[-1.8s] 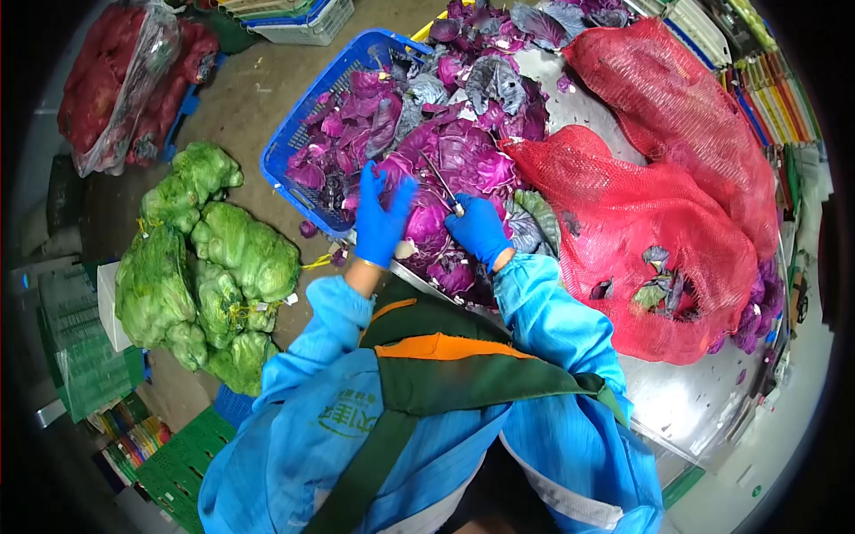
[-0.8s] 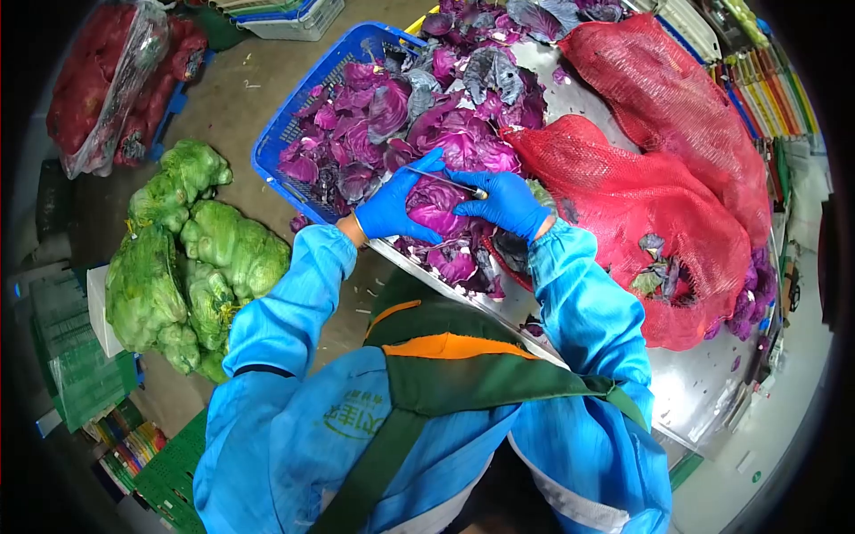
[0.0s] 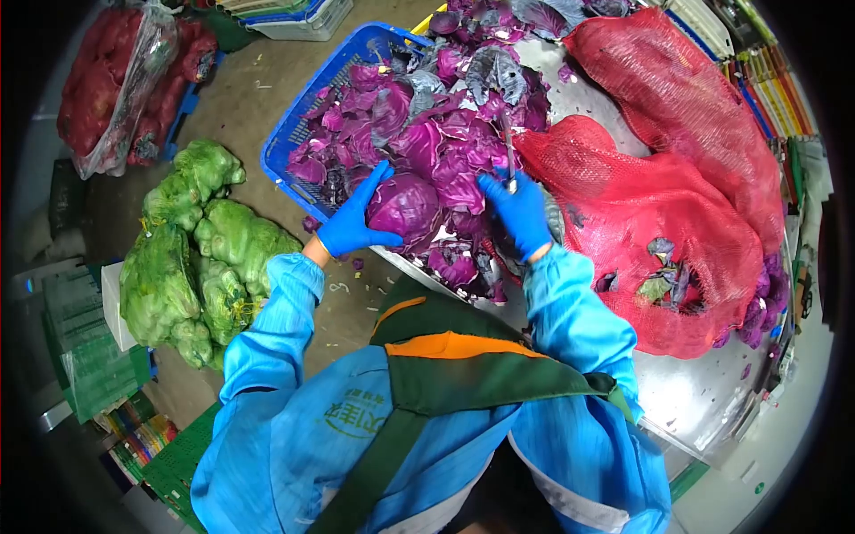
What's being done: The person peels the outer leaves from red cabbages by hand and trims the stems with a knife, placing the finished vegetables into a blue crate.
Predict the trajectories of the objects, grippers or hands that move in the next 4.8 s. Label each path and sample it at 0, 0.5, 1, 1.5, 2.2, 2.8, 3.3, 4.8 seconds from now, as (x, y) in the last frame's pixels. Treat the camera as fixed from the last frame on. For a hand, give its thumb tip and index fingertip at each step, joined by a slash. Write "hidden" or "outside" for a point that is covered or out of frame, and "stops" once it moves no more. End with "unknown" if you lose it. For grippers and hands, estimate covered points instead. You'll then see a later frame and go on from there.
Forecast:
large red cabbage: (405, 210) (412, 206) (392, 204) (412, 205) (411, 201) (408, 201) (393, 194) (386, 170)
curved knife with wooden handle: (510, 158) (449, 191) (469, 182) (457, 169) (463, 173) (446, 134) (450, 149) (384, 182)
left hand: (402, 244)/(387, 162) (424, 214)/(389, 175) (385, 196)/(372, 173) (421, 200)/(379, 173) (383, 176)/(375, 178) (400, 179)/(381, 168) (418, 210)/(361, 161) (354, 146)/(399, 155)
right hand: (481, 182)/(492, 180) (433, 237)/(456, 190) (457, 213)/(467, 182) (449, 197)/(459, 194) (449, 210)/(453, 182) (434, 155)/(440, 142) (425, 179)/(438, 156) (412, 204)/(404, 151)

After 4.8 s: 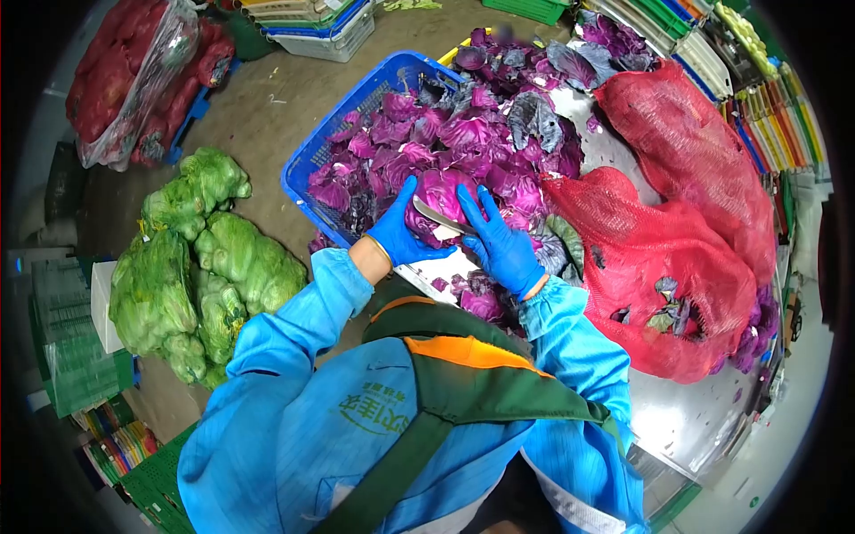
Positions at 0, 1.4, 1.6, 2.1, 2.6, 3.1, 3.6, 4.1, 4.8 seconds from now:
large red cabbage: (442, 207) (454, 224) (456, 225) (459, 220) (429, 206) (446, 215) (445, 220) (450, 252) (486, 226)
curved knife with wooden handle: (444, 220) (501, 212) (504, 211) (515, 211) (566, 206) (484, 212) (536, 195) (488, 221) (599, 231)
left hand: (410, 179)/(449, 192) (459, 265)/(446, 176) (462, 265)/(446, 178) (465, 261)/(465, 191) (395, 230)/(395, 174) (443, 237)/(423, 179) (434, 238)/(419, 190) (421, 275)/(457, 208) (476, 227)/(524, 233)
right hand: (467, 244)/(467, 192) (479, 242)/(491, 215) (479, 243)/(492, 212) (492, 235)/(500, 229) (533, 228)/(537, 212) (461, 245)/(494, 199) (522, 227)/(530, 212) (489, 264)/(494, 243) (559, 267)/(580, 207)

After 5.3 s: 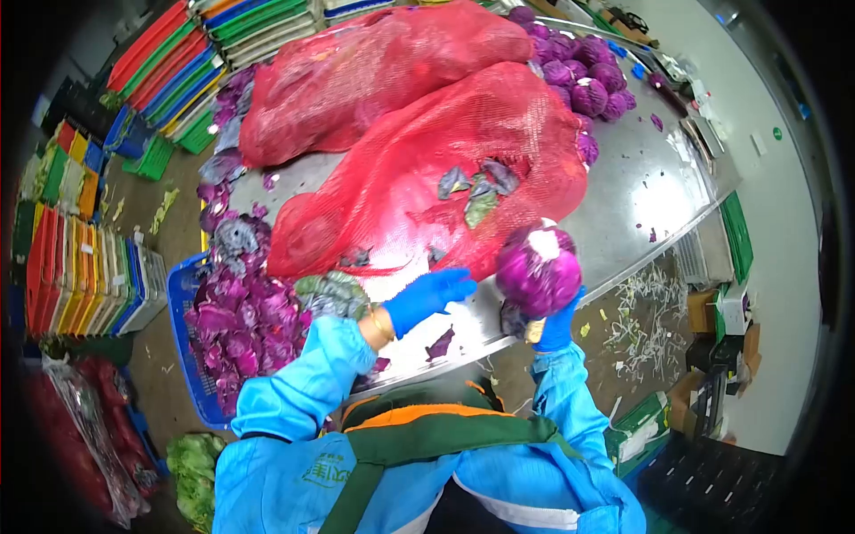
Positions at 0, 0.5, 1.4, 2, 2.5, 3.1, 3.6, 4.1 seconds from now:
large red cabbage: (538, 270) (612, 208) (638, 127) stops
small red cabbage: hidden hidden (355, 299) (250, 372) (262, 381) (262, 385) (260, 383) (264, 377)
curved knife with wooden handle: (534, 328) (622, 247) (411, 254) (261, 329) (265, 358) (285, 259) (276, 369) (287, 367)
left hand: (464, 279)/(469, 276) (494, 150)/(480, 126) (318, 317)/(334, 286) (269, 395)/(221, 368) (272, 382)/(243, 364) (289, 388)/(238, 368) (285, 389)/(234, 372) (284, 381)/(236, 366)
right hand: (569, 290)/(540, 264) (634, 231)/(622, 226) (418, 281)/(402, 243) (270, 361)/(273, 342) (276, 378)/(252, 351) (280, 289)/(281, 277) (297, 380)/(282, 366) (295, 359)/(289, 355)

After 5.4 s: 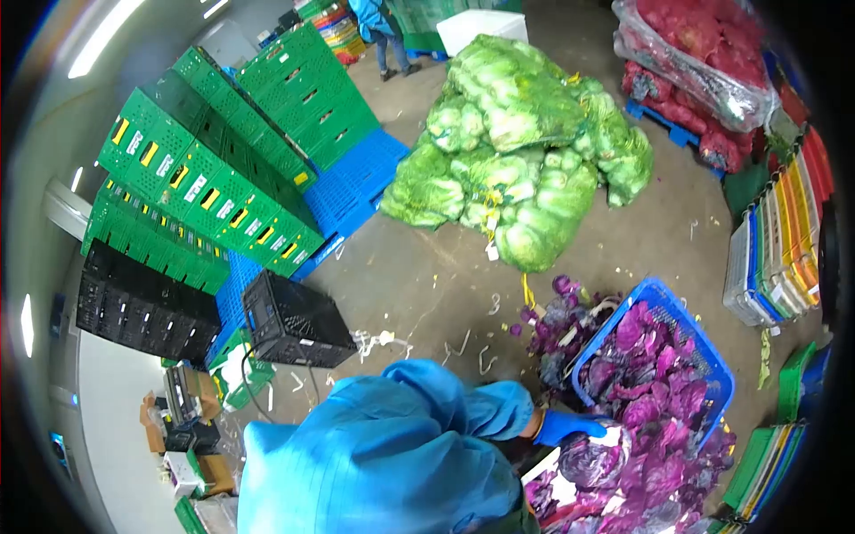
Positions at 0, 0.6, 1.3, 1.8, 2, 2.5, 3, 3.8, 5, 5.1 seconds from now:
small red cabbage: (592, 455) (557, 491) (587, 482) (583, 504) (574, 504) (586, 492) (593, 479) (596, 499) (590, 505) (589, 505)
curved knife with wooden handle: hidden hidden (585, 519) (619, 524) outside (590, 499) (612, 518) (597, 506) (609, 521) (609, 528)
left hand: (603, 437)/(619, 431) (579, 472)/(584, 479) (580, 483)/(608, 460) (571, 506)/(612, 479) (568, 511)/(613, 494) (576, 503)/(615, 479) (576, 496)/(606, 449) (569, 510)/(625, 486) (559, 504)/(617, 497) (559, 503)/(618, 497)
right hand: (566, 527)/(593, 524) (636, 455)/(659, 459) (567, 525)/(604, 526) (596, 528)/(606, 524) outside (574, 513)/(599, 509) (598, 520)/(597, 510) (582, 514)/(608, 517) (595, 518)/(603, 516) (590, 520)/(598, 520)

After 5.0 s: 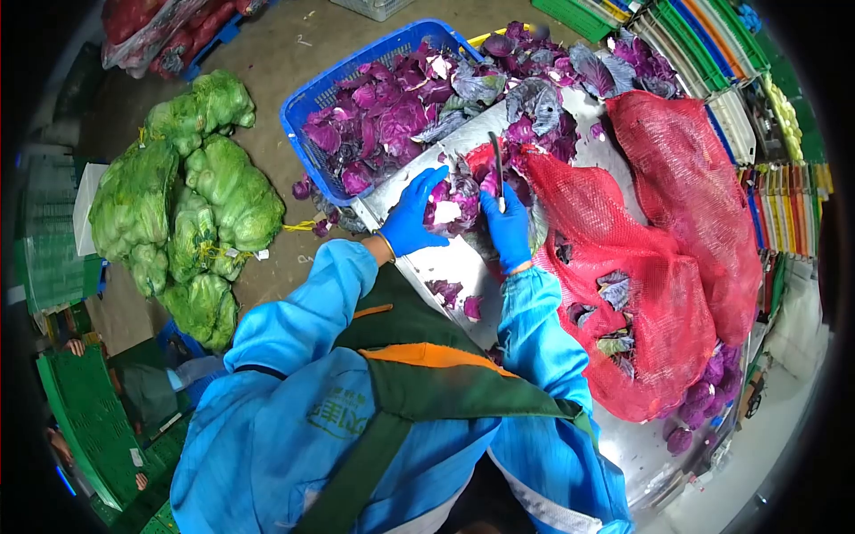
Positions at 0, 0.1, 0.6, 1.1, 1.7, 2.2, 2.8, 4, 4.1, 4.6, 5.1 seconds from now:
small red cabbage: (453, 204) (451, 206) (456, 213) (437, 214) (443, 209) (446, 211) (446, 213) (437, 208) (430, 209) (432, 230) (427, 237)
curved knife with wooden handle: (500, 175) (511, 175) (492, 165) (524, 162) (495, 179) (468, 196) (467, 194) (484, 214) (484, 217) (486, 206) (548, 204)
left hand: (447, 242)/(445, 171) (443, 242)/(446, 170) (437, 245)/(463, 176) (442, 250)/(429, 176) (441, 252)/(442, 175) (446, 243)/(440, 174) (451, 247)/(438, 177) (447, 227)/(423, 173) (437, 224)/(417, 175) (434, 257)/(423, 185) (415, 266)/(419, 194)
right hand: (487, 195)/(492, 183) (489, 200)/(497, 189) (483, 193)/(489, 184) (496, 186)/(498, 184) (452, 233)/(463, 196) (454, 232)/(475, 197) (467, 216)/(474, 207) (461, 248)/(471, 228) (464, 257)/(473, 238) (462, 246)/(480, 217) (519, 228)/(519, 228)

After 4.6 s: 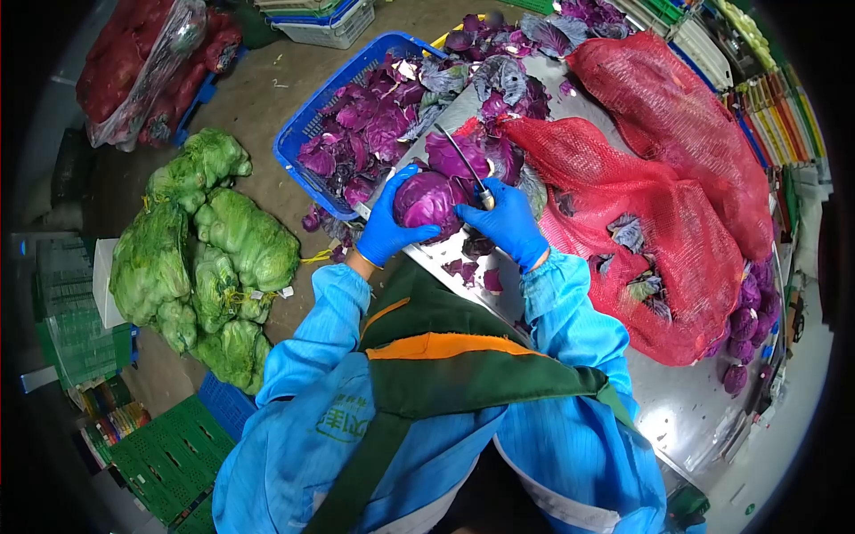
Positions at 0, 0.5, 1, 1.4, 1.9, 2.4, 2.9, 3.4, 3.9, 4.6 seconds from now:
small red cabbage: (429, 206) (424, 210) (421, 194) (423, 194) (418, 194) (430, 189) (434, 199) (435, 196) (452, 207) (428, 204)
curved knife with wooden handle: (472, 171) (532, 158) (474, 153) (481, 149) (532, 163) (491, 164) (523, 171) (458, 203) (504, 133) (471, 183)
left hand: (436, 230)/(411, 168) (417, 236)/(409, 177) (427, 226)/(393, 157) (437, 230)/(394, 156) (392, 210)/(404, 178) (436, 199)/(405, 153) (385, 201)/(435, 178) (395, 191)/(441, 176) (426, 228)/(447, 187) (398, 208)/(411, 166)
right hand: (459, 212)/(470, 183) (511, 187)/(512, 189) (460, 198)/(466, 180) (457, 197)/(466, 179) (505, 198)/(506, 191) (462, 204)/(468, 198) (510, 182)/(508, 162) (480, 226)/(489, 168) (508, 168)/(513, 141) (447, 227)/(470, 183)

